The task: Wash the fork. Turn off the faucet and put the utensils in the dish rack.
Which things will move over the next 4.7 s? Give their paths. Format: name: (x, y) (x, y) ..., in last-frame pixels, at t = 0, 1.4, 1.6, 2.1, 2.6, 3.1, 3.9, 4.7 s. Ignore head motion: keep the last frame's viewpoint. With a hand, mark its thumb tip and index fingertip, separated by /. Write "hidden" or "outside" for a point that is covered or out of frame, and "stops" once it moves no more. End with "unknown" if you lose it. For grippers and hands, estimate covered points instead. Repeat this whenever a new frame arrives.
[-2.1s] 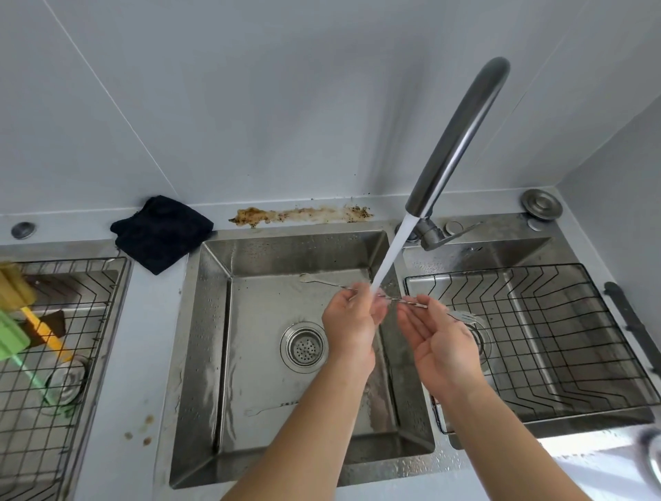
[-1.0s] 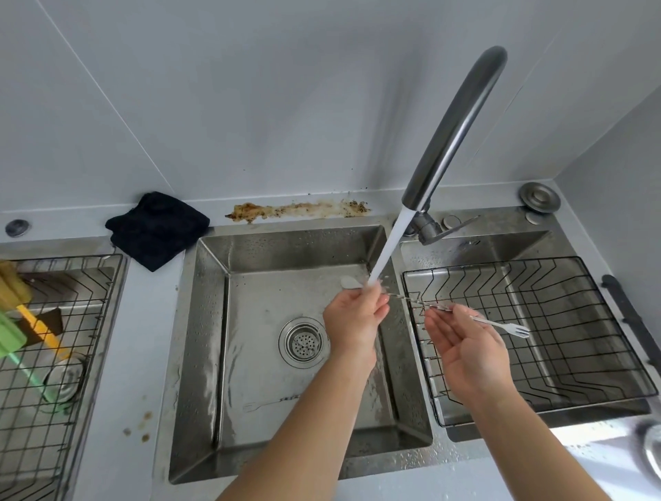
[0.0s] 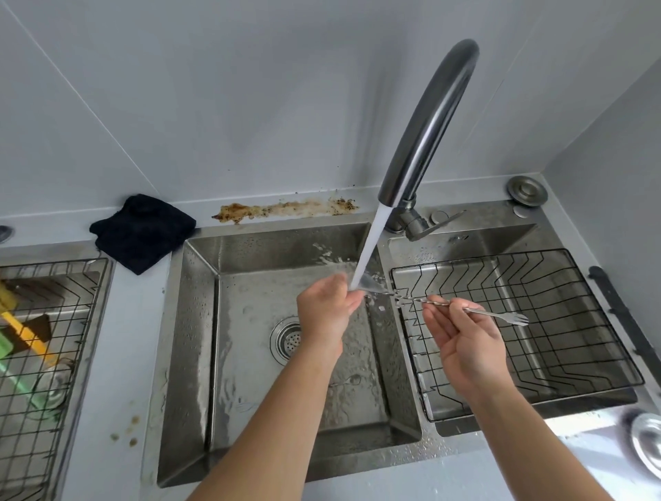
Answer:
long twisted metal bar spoon with fork end: (434, 302) (358, 298) (353, 306) (351, 315) (348, 312) (345, 318) (375, 315) (481, 308)
left hand: (345, 276)/(349, 279) (287, 309)/(291, 301) (311, 319)/(315, 311) (317, 330)/(306, 347) (313, 329)/(306, 339) (314, 331)/(308, 340) (339, 324)/(326, 335) (470, 313)/(471, 311)
right hand: (451, 302)/(447, 303) (378, 290)/(373, 291) (368, 298)/(364, 299) (433, 268)/(439, 257) (450, 241)/(456, 220) (447, 235)/(452, 211) (414, 292)/(398, 278) (508, 303)/(504, 309)

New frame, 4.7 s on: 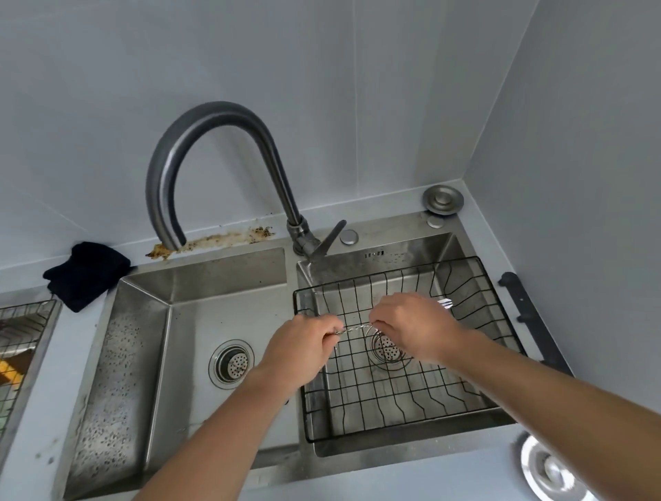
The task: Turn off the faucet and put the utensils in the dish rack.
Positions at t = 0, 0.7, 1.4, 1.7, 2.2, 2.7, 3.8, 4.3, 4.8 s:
long twisted metal bar spoon with fork end: (367, 325) (383, 320) (384, 317) stops
left hand: (337, 333)/(342, 330) (362, 319)/(363, 325) (357, 317)/(367, 316) (352, 317)/(367, 311) (359, 312)/(366, 314) (328, 333)/(333, 326) (168, 409)/(175, 408) (195, 419)/(200, 420) (196, 414)/(199, 419)
right hand: (377, 320)/(377, 326) (399, 315)/(386, 312) (407, 313)/(395, 310) (406, 311)/(392, 308) (398, 312)/(396, 314) (376, 312)/(370, 311) (220, 385)/(220, 386) (245, 405)/(247, 407) (250, 400)/(254, 399)

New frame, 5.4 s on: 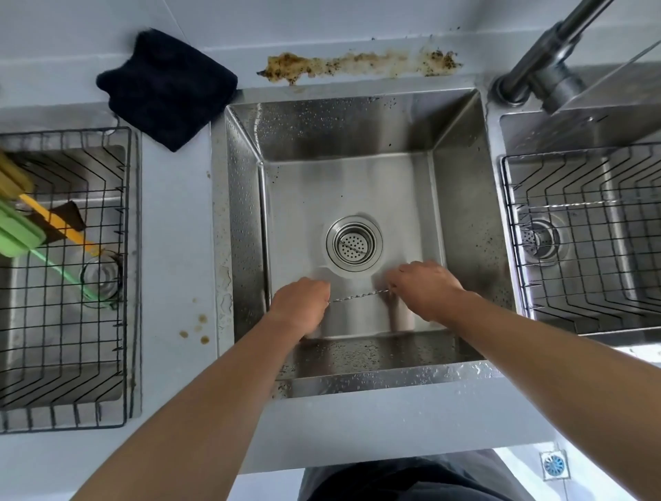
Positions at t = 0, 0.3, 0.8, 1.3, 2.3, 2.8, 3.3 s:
long twisted metal bar spoon with fork end: (359, 295) (364, 291) (399, 271) (505, 242) (599, 220) (581, 209) (575, 209)
left hand: (319, 299)/(322, 302) (316, 297)/(318, 312) (345, 284)/(348, 299) (453, 251)/(446, 260) (568, 214)/(568, 221) (550, 213)/(548, 219) (538, 217)/(542, 216)
right hand: (408, 284)/(391, 279) (413, 272)/(403, 269) (456, 251)/(444, 250) (579, 227)/(574, 234) (660, 216)/(642, 214) (642, 218)/(620, 209) (635, 218)/(610, 211)

